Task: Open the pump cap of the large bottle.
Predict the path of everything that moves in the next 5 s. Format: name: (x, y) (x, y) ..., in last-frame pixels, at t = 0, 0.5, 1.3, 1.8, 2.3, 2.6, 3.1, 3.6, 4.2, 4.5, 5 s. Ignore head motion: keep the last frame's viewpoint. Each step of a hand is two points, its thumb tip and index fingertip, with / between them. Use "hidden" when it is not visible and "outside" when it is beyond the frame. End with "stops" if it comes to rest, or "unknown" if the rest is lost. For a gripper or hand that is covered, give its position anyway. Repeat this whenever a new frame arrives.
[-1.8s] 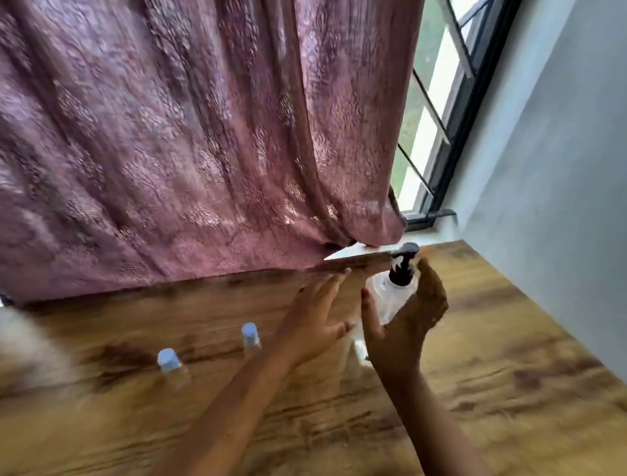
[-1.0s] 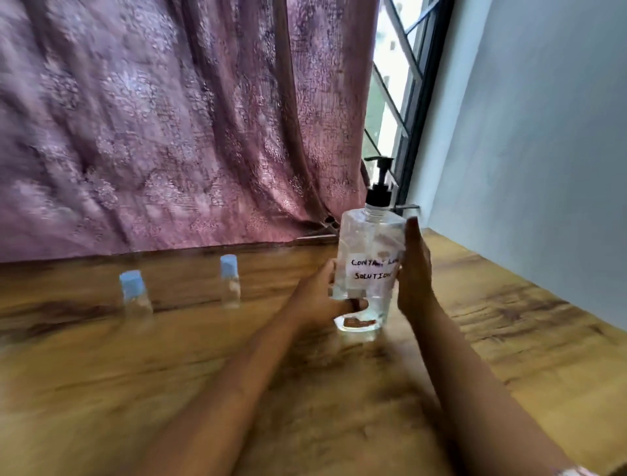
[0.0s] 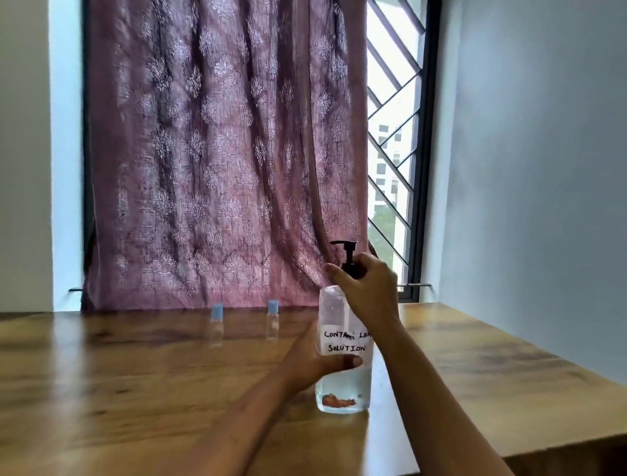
black pump cap with tube: (350, 259) (346, 260) (350, 257) (347, 260) (346, 260) (347, 259) (348, 259) (347, 257) (347, 250) (348, 254) (371, 208)
left hand: (362, 363)/(351, 328) (355, 353)/(347, 322) (359, 354)/(342, 318) (358, 354)/(343, 321) (359, 354)/(342, 321) (359, 354)/(345, 323) (359, 355)/(342, 321) (359, 355)/(342, 321) (359, 353)/(339, 317) (357, 351)/(333, 317) (356, 346)/(336, 317)
right hand: (325, 263)/(339, 267) (347, 267)/(340, 254) (334, 269)/(345, 259) (346, 263)/(342, 256) (347, 269)/(345, 256) (344, 266)/(342, 266) (347, 266)/(341, 264) (341, 264)/(343, 257) (345, 254)/(344, 243) (330, 259)/(335, 254) (359, 218)/(360, 200)

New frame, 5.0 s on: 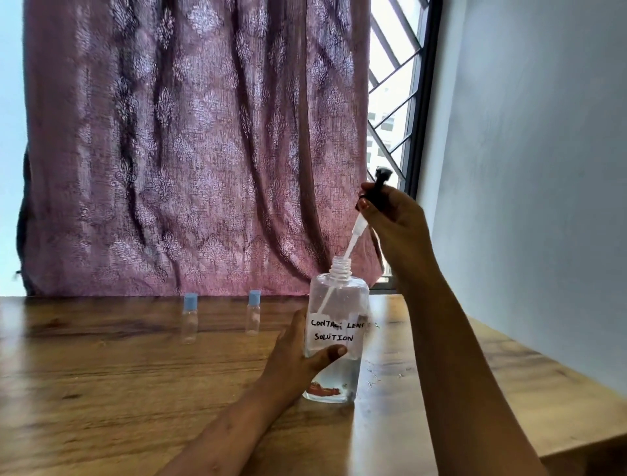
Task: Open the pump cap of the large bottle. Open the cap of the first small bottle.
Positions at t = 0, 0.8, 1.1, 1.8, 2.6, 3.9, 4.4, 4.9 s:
large clear labeled bottle: (335, 337) (339, 319) stops
black pump cap with tube: (376, 192) (444, 193) (399, 303) (376, 352) (365, 362) stops
small clear bottle: (253, 320) (253, 320) (253, 320) (253, 320) hidden (251, 346) stops
small blue cap: (255, 297) (255, 297) (255, 297) (255, 297) (255, 297) (255, 316) stops
left hand: (348, 347)/(325, 313) (357, 336)/(310, 307) (341, 336)/(292, 309) (313, 357)/(288, 313) (230, 328)/(227, 315) (256, 343)/(260, 334) stops
right hand: (359, 204)/(360, 183) (416, 205)/(432, 188) (379, 307)/(394, 288) (367, 349)/(386, 337) (241, 314)/(242, 287) (249, 320)/(248, 309) (244, 319)/(246, 310) (243, 314)/(255, 294)

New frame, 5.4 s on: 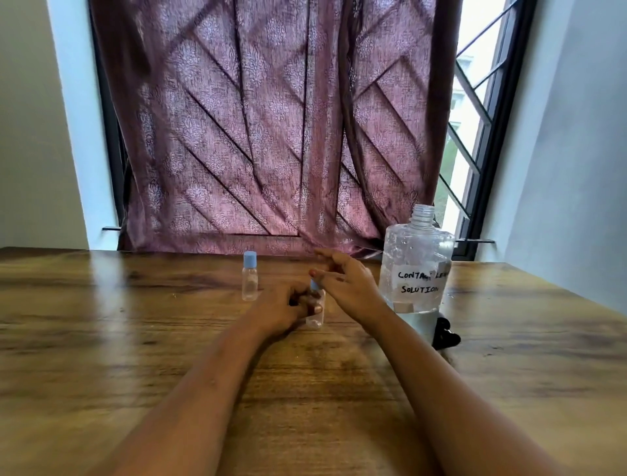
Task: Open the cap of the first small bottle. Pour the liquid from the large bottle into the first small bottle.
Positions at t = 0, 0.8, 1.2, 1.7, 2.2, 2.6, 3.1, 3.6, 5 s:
small clear bottle: (315, 308) (315, 309) (316, 309) (316, 309) (316, 309) (317, 306) (304, 306) (304, 303) (327, 302)
small blue cap: (315, 284) (317, 276) (320, 274) (320, 275) (319, 276) (328, 257) (326, 282) (324, 304) hidden
left hand: (319, 307)/(323, 300) (318, 308)/(322, 302) (318, 307)/(322, 298) (317, 308)/(321, 297) (319, 308)/(319, 296) (317, 309)/(324, 298) (307, 316)/(310, 301) (313, 324)/(311, 296) (338, 308)/(335, 291)
right hand: (309, 271)/(311, 252) (311, 277)/(306, 264) (306, 275)/(308, 262) (302, 275)/(313, 264) (302, 277)/(315, 266) (314, 261)/(318, 252) (322, 280)/(326, 281) (317, 310)/(326, 285) (369, 289)/(404, 229)

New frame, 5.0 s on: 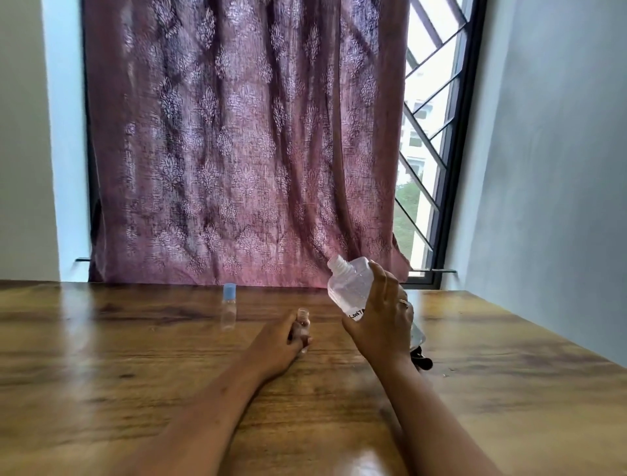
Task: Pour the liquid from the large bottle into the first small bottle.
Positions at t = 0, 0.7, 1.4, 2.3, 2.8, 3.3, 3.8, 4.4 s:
large clear labeled bottle: (374, 304) (370, 319) (369, 322) (372, 316) (373, 314) stops
small clear bottle: (302, 331) (290, 337) stops
left hand: (312, 336)/(309, 320) (302, 341)/(289, 324) (298, 337)/(298, 318) (296, 336)/(296, 311) (298, 338)/(296, 312) (299, 338)/(298, 313) (298, 339)/(298, 315) (293, 342)/(299, 318)
right hand: (340, 318)/(369, 263) (348, 355)/(349, 289) (354, 352)/(341, 293) (358, 337)/(338, 286) (360, 327)/(338, 285) stops

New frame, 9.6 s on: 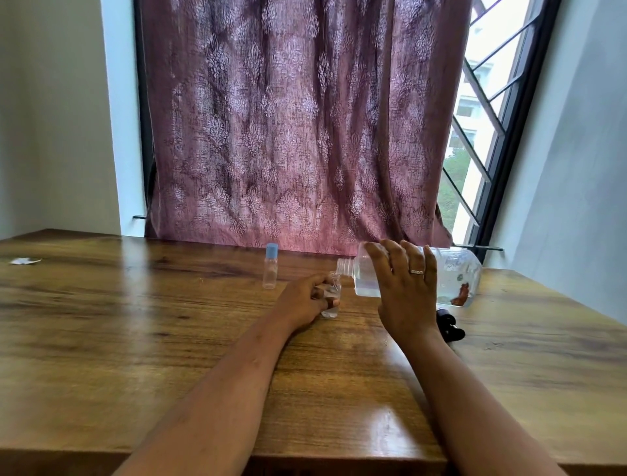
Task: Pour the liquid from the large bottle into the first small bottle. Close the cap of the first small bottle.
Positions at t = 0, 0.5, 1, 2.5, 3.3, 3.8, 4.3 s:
large clear labeled bottle: (415, 273) (415, 273) (415, 273) (412, 277) (398, 273) (409, 270) (410, 269)
small clear bottle: (331, 296) (331, 297) (331, 297) (332, 298) (333, 297) (332, 297) (317, 291)
left hand: (337, 301)/(331, 274) (337, 300)/(336, 277) (335, 300)/(333, 275) (339, 300)/(334, 273) (340, 301)/(339, 282) (339, 298)/(338, 284) (323, 294)/(319, 285)
right hand: (399, 291)/(377, 244) (398, 287)/(377, 242) (399, 287)/(377, 242) (397, 293)/(379, 244) (371, 262)/(430, 225) (390, 266)/(435, 232) (347, 281)/(334, 269)

